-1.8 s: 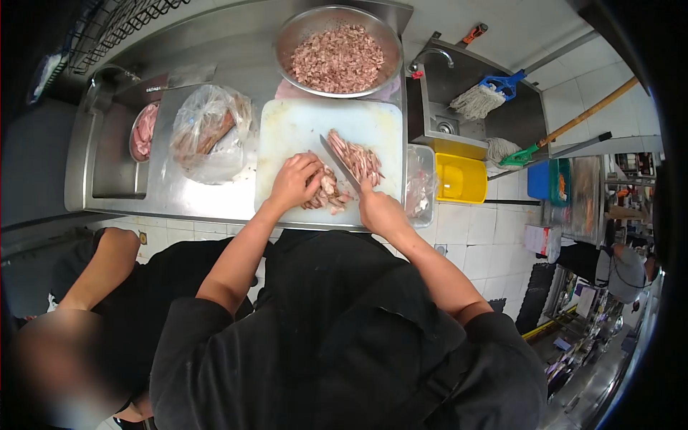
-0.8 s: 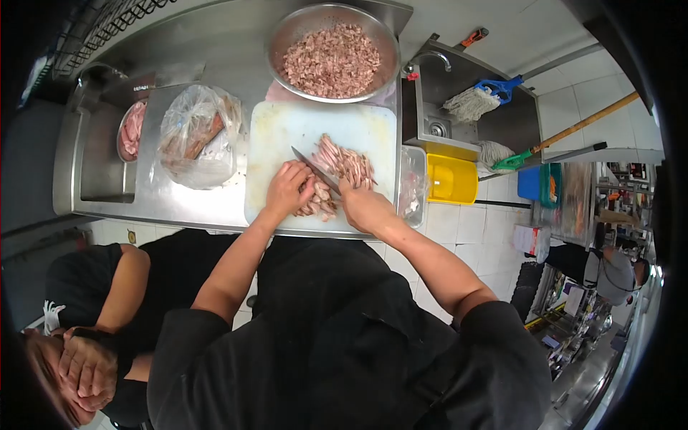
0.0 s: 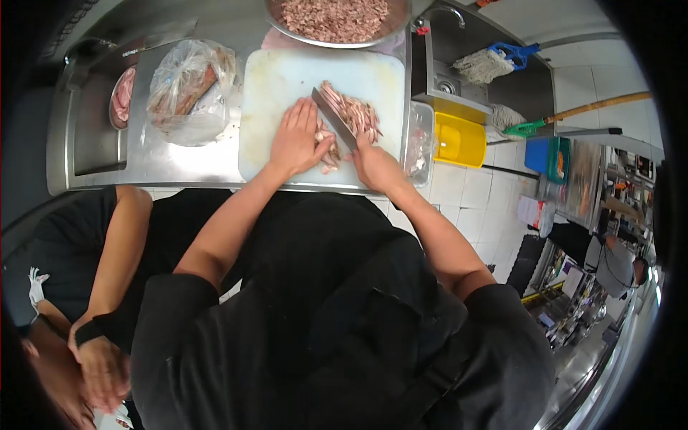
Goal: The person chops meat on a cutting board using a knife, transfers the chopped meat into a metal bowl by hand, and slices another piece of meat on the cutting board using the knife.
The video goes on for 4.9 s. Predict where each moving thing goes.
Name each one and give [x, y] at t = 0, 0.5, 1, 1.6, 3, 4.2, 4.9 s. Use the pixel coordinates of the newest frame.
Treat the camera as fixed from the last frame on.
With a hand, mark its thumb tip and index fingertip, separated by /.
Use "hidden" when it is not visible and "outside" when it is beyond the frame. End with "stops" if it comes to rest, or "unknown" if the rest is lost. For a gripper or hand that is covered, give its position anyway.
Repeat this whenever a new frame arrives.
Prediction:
kitchen knife with black handle: [337, 121] [337, 117] [341, 134] [335, 123] [328, 121] [312, 118] [317, 130]
pile of sliced meat strips: [325, 144] [326, 149] [326, 148] [324, 146] [322, 148] [319, 143] [311, 148]
left hand: [330, 134]/[313, 100] [322, 129]/[321, 121] [320, 133]/[321, 126] [319, 133]/[320, 125] [311, 133]/[314, 127] [308, 135]/[307, 127] [300, 127]/[301, 120]
right hand: [354, 150]/[361, 144] [358, 142]/[360, 134] [369, 169]/[371, 157] [356, 148]/[358, 142] [358, 155]/[355, 145] [333, 148]/[337, 134] [351, 165]/[350, 155]

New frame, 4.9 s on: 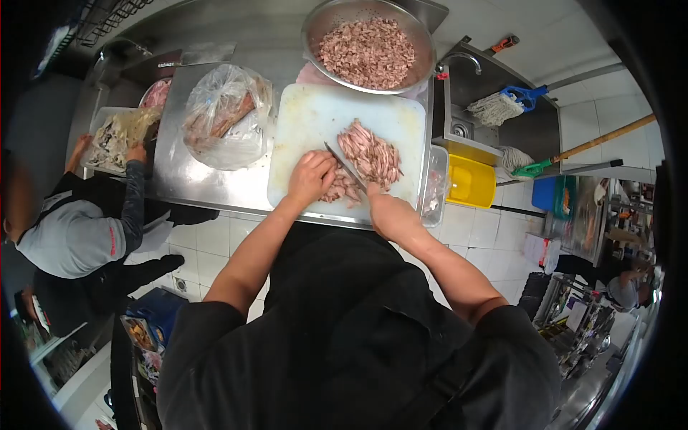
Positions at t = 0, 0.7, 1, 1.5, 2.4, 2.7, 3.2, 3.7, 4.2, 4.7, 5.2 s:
kitchen knife with black handle: [348, 169] [342, 160] [342, 161] [345, 155] [340, 160] [339, 152] [354, 164] [354, 167] [355, 182] [361, 181] [353, 179]
left hand: [331, 164]/[333, 158] [332, 165]/[334, 157] [332, 166]/[333, 160] [325, 166]/[329, 161] [323, 165]/[325, 160] [315, 163]/[316, 157] [334, 183]/[334, 170] [339, 198]/[334, 174] [348, 201]/[346, 184] [339, 183]/[341, 178] [326, 177]/[322, 171]
right hand: [377, 204]/[376, 194] [366, 194]/[368, 183] [356, 194]/[367, 178] [368, 181]/[370, 171] [361, 180]/[365, 169] [357, 184]/[364, 175] [371, 196]/[378, 188] [375, 196]/[380, 187] [376, 210]/[381, 201] [383, 205]/[386, 198] [374, 203]/[375, 194]

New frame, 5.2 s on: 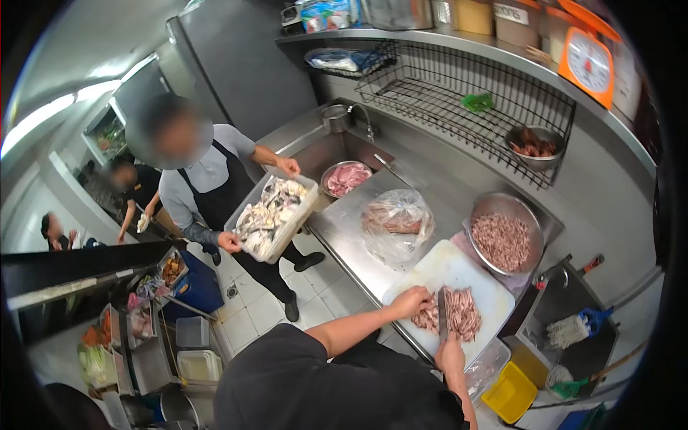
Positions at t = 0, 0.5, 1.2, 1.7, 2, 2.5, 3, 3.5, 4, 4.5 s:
kitchen knife with black handle: [442, 316] [444, 315] [445, 316] [440, 309] [440, 302] [438, 300] [442, 301] [434, 295] [431, 303] [428, 304]
right hand: [443, 340]/[448, 336] [444, 338]/[450, 334] [447, 336]/[451, 327] [443, 338]/[445, 335] [441, 333]/[446, 330] [439, 329]/[445, 323] [443, 328]/[447, 324] [435, 324]/[440, 320] [429, 337]/[433, 332] [429, 335]/[432, 329]

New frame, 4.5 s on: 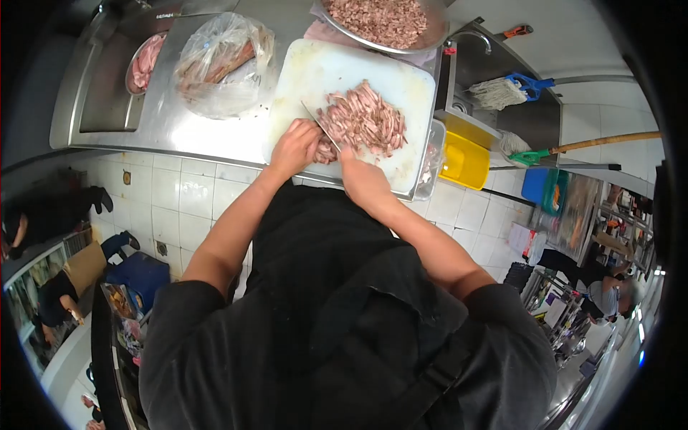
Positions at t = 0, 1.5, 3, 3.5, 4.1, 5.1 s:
kitchen knife with black handle: [325, 130] [314, 121] [349, 127] [378, 114] [367, 109] [395, 140]
pile of sliced meat strips: [348, 129] [351, 124] [352, 126] [364, 128] [365, 137] [372, 139]
left hand: [315, 134]/[319, 127] [314, 146]/[318, 139] [324, 160]/[323, 122] [345, 174]/[343, 118] [349, 161]/[344, 104] [350, 117]/[349, 96]
right hand: [350, 167]/[349, 157] [340, 156]/[340, 144] [367, 162]/[372, 147] [404, 149]/[404, 143] [392, 124]/[393, 114] [441, 148]/[439, 142]

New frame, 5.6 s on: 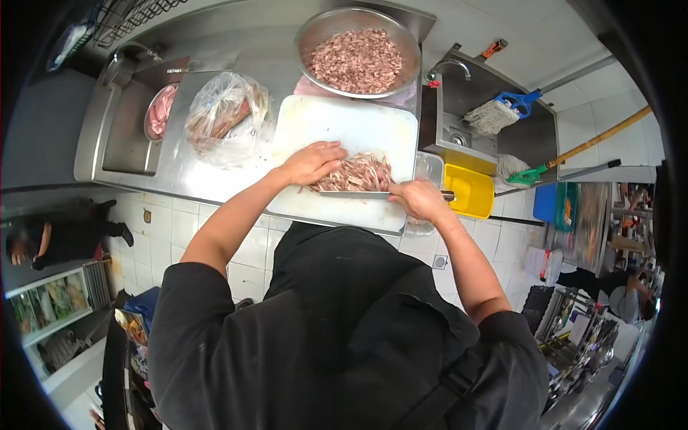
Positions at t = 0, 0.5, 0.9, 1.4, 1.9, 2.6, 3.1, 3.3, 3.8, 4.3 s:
kitchen knife with black handle: [358, 195] [376, 151] [362, 159] [382, 152] [397, 164] [398, 166] [399, 171] [400, 174] [402, 172] [402, 178]
pile of sliced meat strips: [353, 175] [354, 175] [347, 178] [354, 180] [338, 175] [339, 175] [342, 175] [341, 181] [337, 171] [338, 170]
left hand: [337, 163]/[346, 149] [338, 183]/[338, 154] [330, 186]/[325, 153] [351, 204]/[356, 163] [381, 195]/[388, 174] [382, 195]/[390, 171] [379, 196]/[387, 179] [385, 187]/[393, 175] [385, 191]/[385, 183] [384, 191]/[386, 185]
right hand: [394, 195]/[394, 192] [409, 172]/[406, 167] [397, 169]/[396, 166] [408, 170]/[411, 171] [417, 196]/[415, 189] [407, 204]/[406, 190] [400, 209]/[404, 205] [398, 209]/[402, 205] [396, 204]/[401, 197] [406, 205]/[410, 190]

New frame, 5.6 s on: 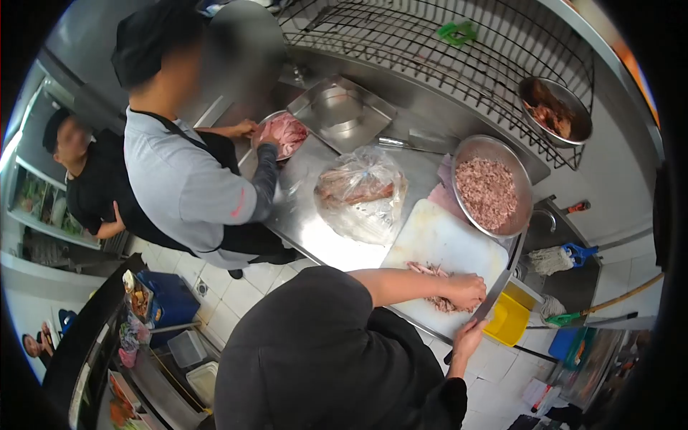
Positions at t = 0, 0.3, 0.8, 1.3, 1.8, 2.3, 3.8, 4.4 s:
kitchen knife with black handle: [492, 297] [485, 300] [500, 282] [494, 284] [496, 283] [497, 289] [476, 292] [476, 293]
left hand: [475, 303]/[475, 300] [496, 279]/[496, 277] [417, 18]/[427, 8] [391, 88]/[393, 85] [392, 98]/[393, 95] [391, 91]/[391, 87] [464, 300]/[467, 298] [466, 291]/[467, 290]
right hand: [473, 317]/[477, 317] [467, 323]/[473, 322] [489, 310]/[492, 308] [492, 306]/[494, 306] [485, 308]/[488, 307] [481, 315]/[485, 316] [458, 320]/[466, 317] [455, 307]/[464, 302]

